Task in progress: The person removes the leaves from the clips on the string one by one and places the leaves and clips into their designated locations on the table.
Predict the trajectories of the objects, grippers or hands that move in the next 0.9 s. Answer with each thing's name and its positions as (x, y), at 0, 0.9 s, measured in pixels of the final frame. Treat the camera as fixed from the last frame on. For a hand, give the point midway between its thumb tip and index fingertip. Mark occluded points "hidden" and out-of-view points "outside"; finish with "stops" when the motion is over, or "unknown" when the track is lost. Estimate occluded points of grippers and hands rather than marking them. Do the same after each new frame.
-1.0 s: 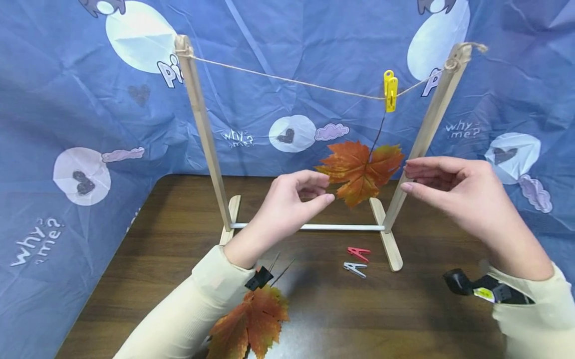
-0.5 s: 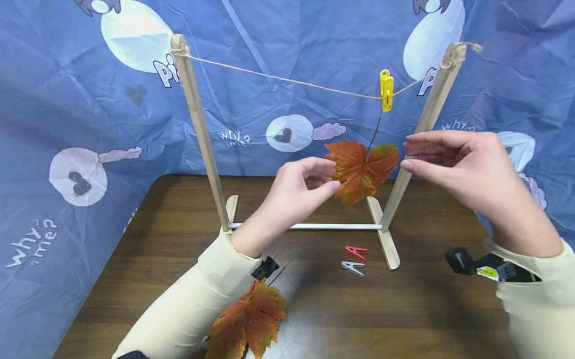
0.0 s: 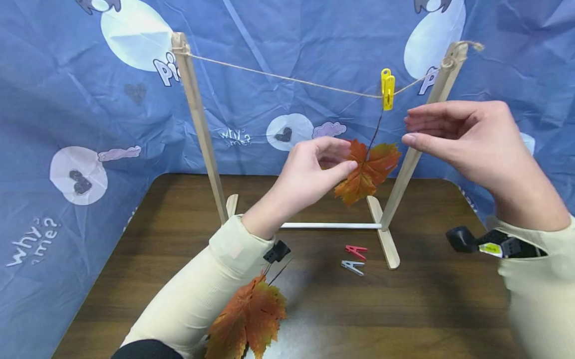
left hand: (347, 158) (352, 136)
right hand: (398, 130) (392, 85)

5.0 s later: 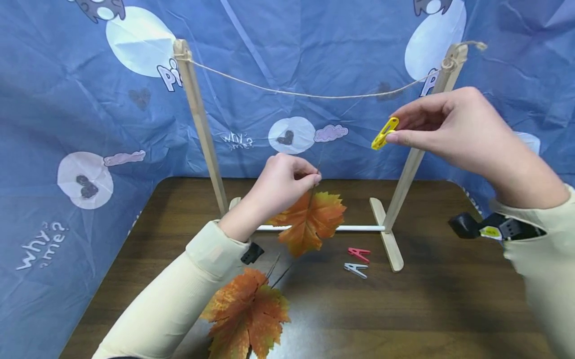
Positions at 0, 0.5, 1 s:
orange maple leaf: (309, 219) (296, 231) (281, 244)
yellow clothespin: (385, 133) (377, 166) (367, 195)
left hand: (316, 179) (304, 188) (288, 198)
right hand: (383, 135) (375, 169) (365, 193)

